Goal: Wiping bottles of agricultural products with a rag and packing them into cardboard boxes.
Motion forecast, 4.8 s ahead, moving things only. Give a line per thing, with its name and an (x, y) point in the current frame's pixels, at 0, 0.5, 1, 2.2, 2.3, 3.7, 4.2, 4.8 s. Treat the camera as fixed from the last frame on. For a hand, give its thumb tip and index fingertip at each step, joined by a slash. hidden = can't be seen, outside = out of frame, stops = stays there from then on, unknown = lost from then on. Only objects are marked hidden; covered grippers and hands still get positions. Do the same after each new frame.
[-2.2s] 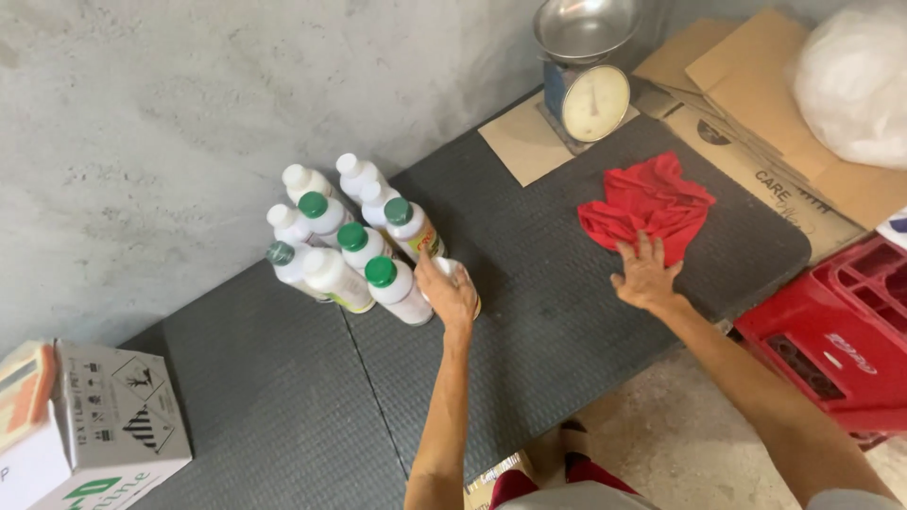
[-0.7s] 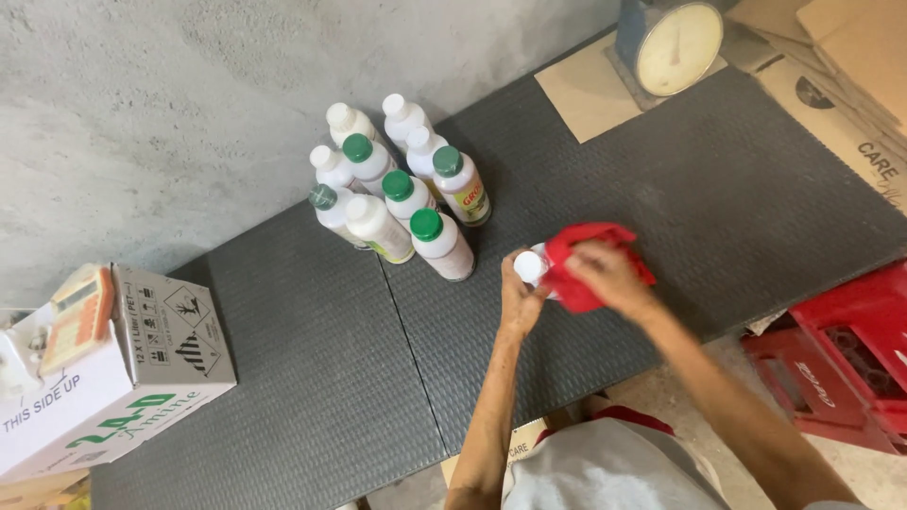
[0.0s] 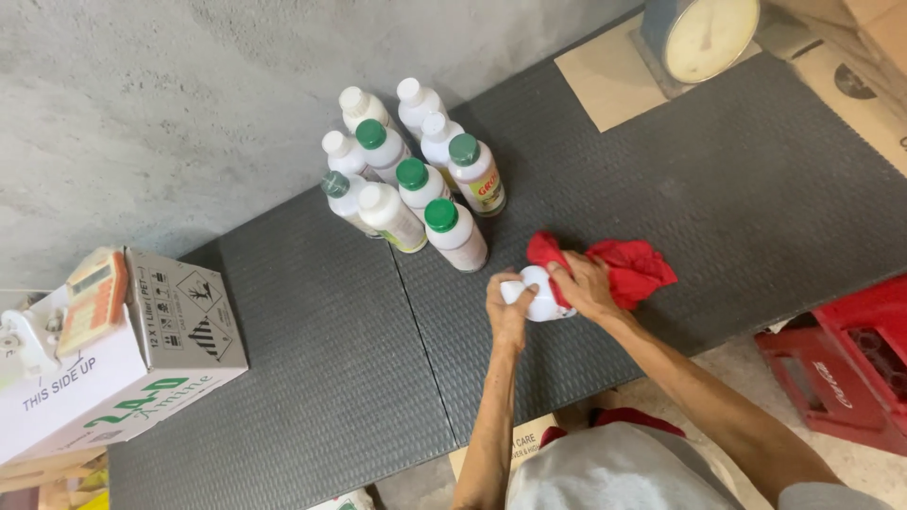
red rag: (612, 269) (598, 266) (624, 271) (657, 228) stops
white-capped Lambda bottle: (540, 293) (570, 301) (565, 278) (628, 317) (631, 329) outside outside outside
left hand: (536, 289)/(520, 279) (563, 310)/(535, 279) (565, 267)/(527, 254) (575, 294)/(610, 293) (583, 306)/(618, 311) outside outside outside
right hand: (554, 264)/(559, 252) (607, 270)/(601, 276) (608, 260)/(608, 255) (630, 307)/(659, 272) (634, 327)/(668, 295) outside outside outside

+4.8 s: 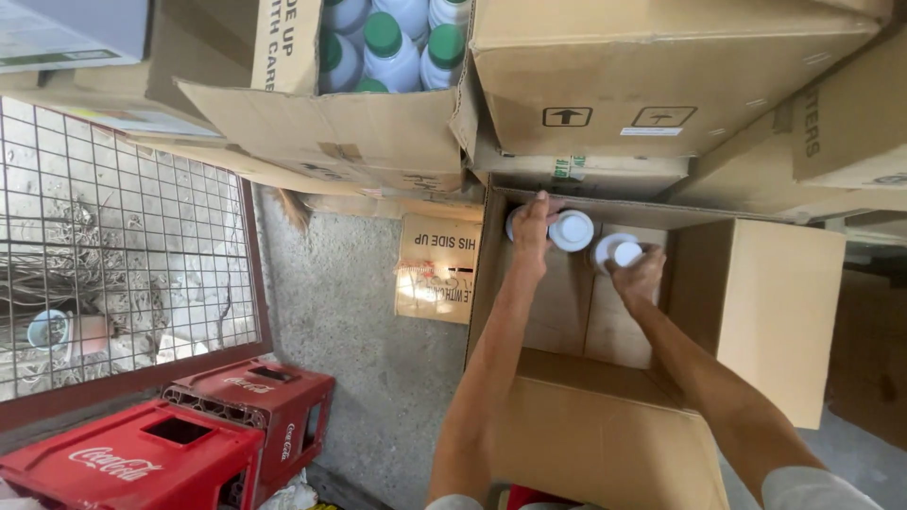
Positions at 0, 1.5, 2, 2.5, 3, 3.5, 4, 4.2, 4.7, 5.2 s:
open brown cardboard box: (609, 305) (579, 482) (579, 482) hidden hidden hidden hidden hidden hidden hidden
left hand: (544, 194)/(560, 202) outside outside outside outside outside outside outside outside outside
right hand: (603, 262)/(644, 245) outside outside outside outside outside outside outside outside outside

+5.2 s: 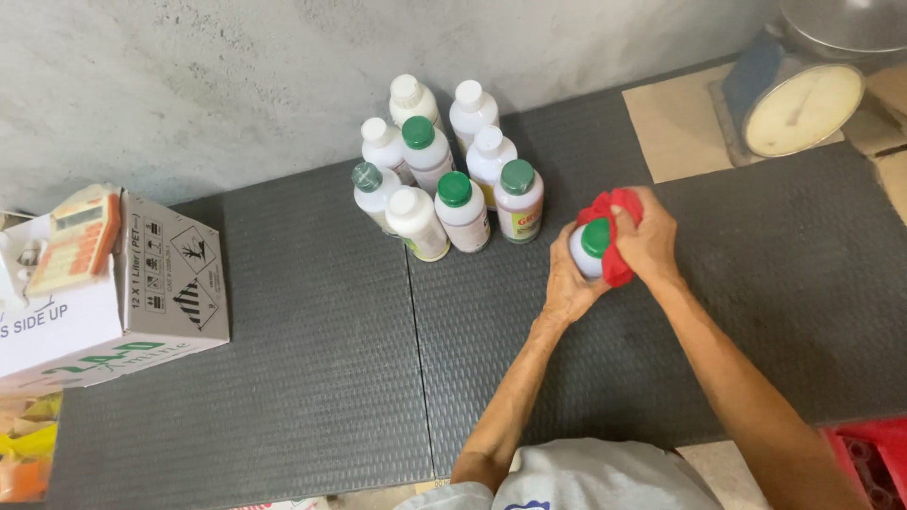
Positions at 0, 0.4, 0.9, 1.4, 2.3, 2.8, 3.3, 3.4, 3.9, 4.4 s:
red rag: (616, 227) (625, 262) (561, 264) (537, 284) (680, 330) (696, 321) (696, 321) (696, 321) (696, 321) hidden
white bottle with green cap: (591, 248) (557, 263) (538, 286) (519, 307) (590, 263) (597, 254) (578, 290) (579, 294) (651, 405) outside
left hand: (621, 278)/(575, 221) (556, 253)/(533, 226) (527, 301)/(511, 261) (523, 309)/(506, 278) (608, 262)/(592, 231) (612, 281)/(580, 233) (559, 275)/(593, 277) (564, 273)/(600, 278) (659, 378)/(686, 397) outside
right hand: (617, 207)/(620, 192) (629, 240)/(614, 235) (587, 267)/(580, 261) (522, 272)/(510, 246) (697, 274)/(684, 275) (599, 281)/(629, 211) (571, 314)/(598, 279) (573, 330)/(598, 301) (693, 495)/(769, 488) outside

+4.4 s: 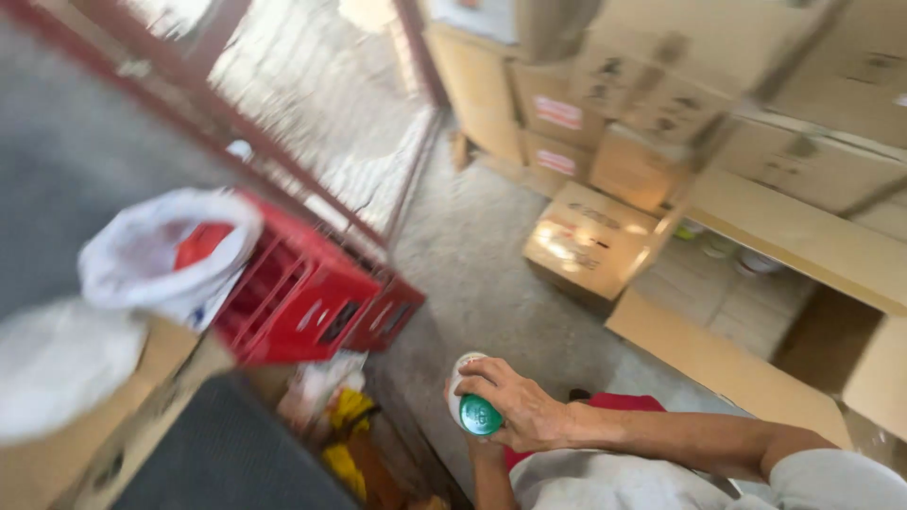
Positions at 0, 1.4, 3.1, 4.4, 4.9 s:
white bottle with green cap: (475, 395) (817, 334) hidden hidden hidden
left hand: (451, 389)/(478, 371) (757, 316)/(749, 324) (833, 275)/(798, 258) (544, 448)/(499, 438) outside
right hand: (487, 441)/(460, 395) (843, 322)/(894, 312) (796, 309)/(819, 278) (559, 450)/(513, 420) outside

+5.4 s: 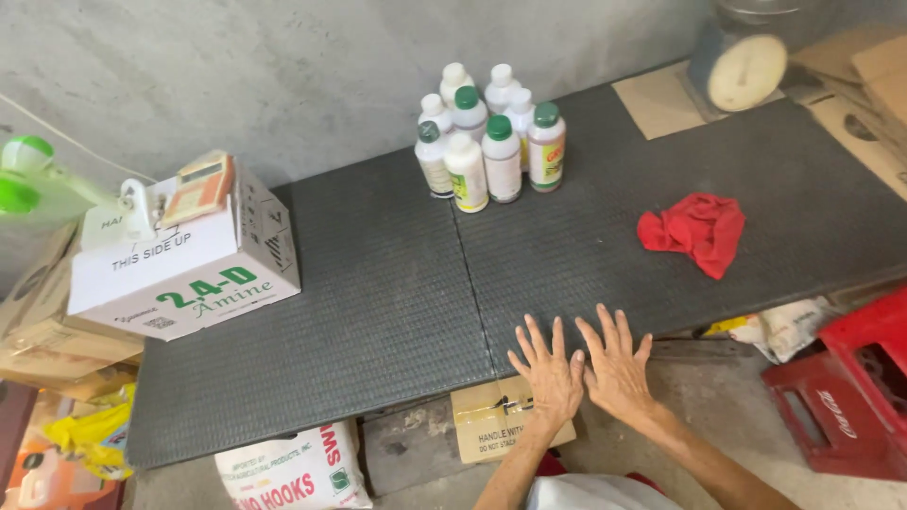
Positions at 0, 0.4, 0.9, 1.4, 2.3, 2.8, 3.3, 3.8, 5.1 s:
red rag: (694, 231) (694, 231) (694, 231) (694, 231) (575, 186) (590, 216) (595, 177) (588, 189) (659, 199)
white bottle with green cap: (502, 160) (502, 160) (502, 160) (503, 157) (547, 227) (554, 229) (589, 232) (555, 233) (593, 242)
left hand: (580, 353)/(555, 322) (556, 292)/(531, 267) (531, 171)/(504, 145) (531, 125)/(490, 103) (576, 194)/(558, 172) (569, 202)/(548, 180) (618, 184)/(604, 165) (556, 204)/(534, 166) (608, 213)/(589, 176)
right hand: (582, 366)/(583, 322) (559, 309)/(557, 267) (548, 199)/(538, 158) (571, 191)/(566, 156) (580, 167)/(579, 156) (583, 187)/(583, 195) (595, 160)/(593, 145) (578, 166)/(571, 167) (634, 175)/(640, 154)

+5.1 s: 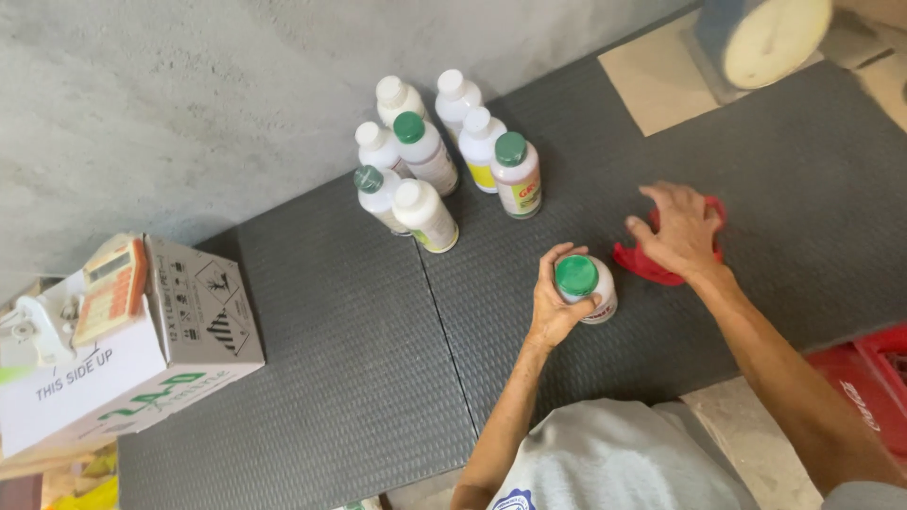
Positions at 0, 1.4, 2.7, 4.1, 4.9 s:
red rag: (663, 246) (722, 252) hidden hidden hidden
white bottle with green cap: (585, 288) (649, 339) outside outside outside
left hand: (599, 299)/(572, 245) (614, 315)/(648, 297) outside outside outside
right hand: (631, 227)/(637, 197) (652, 385)/(686, 346) outside outside outside

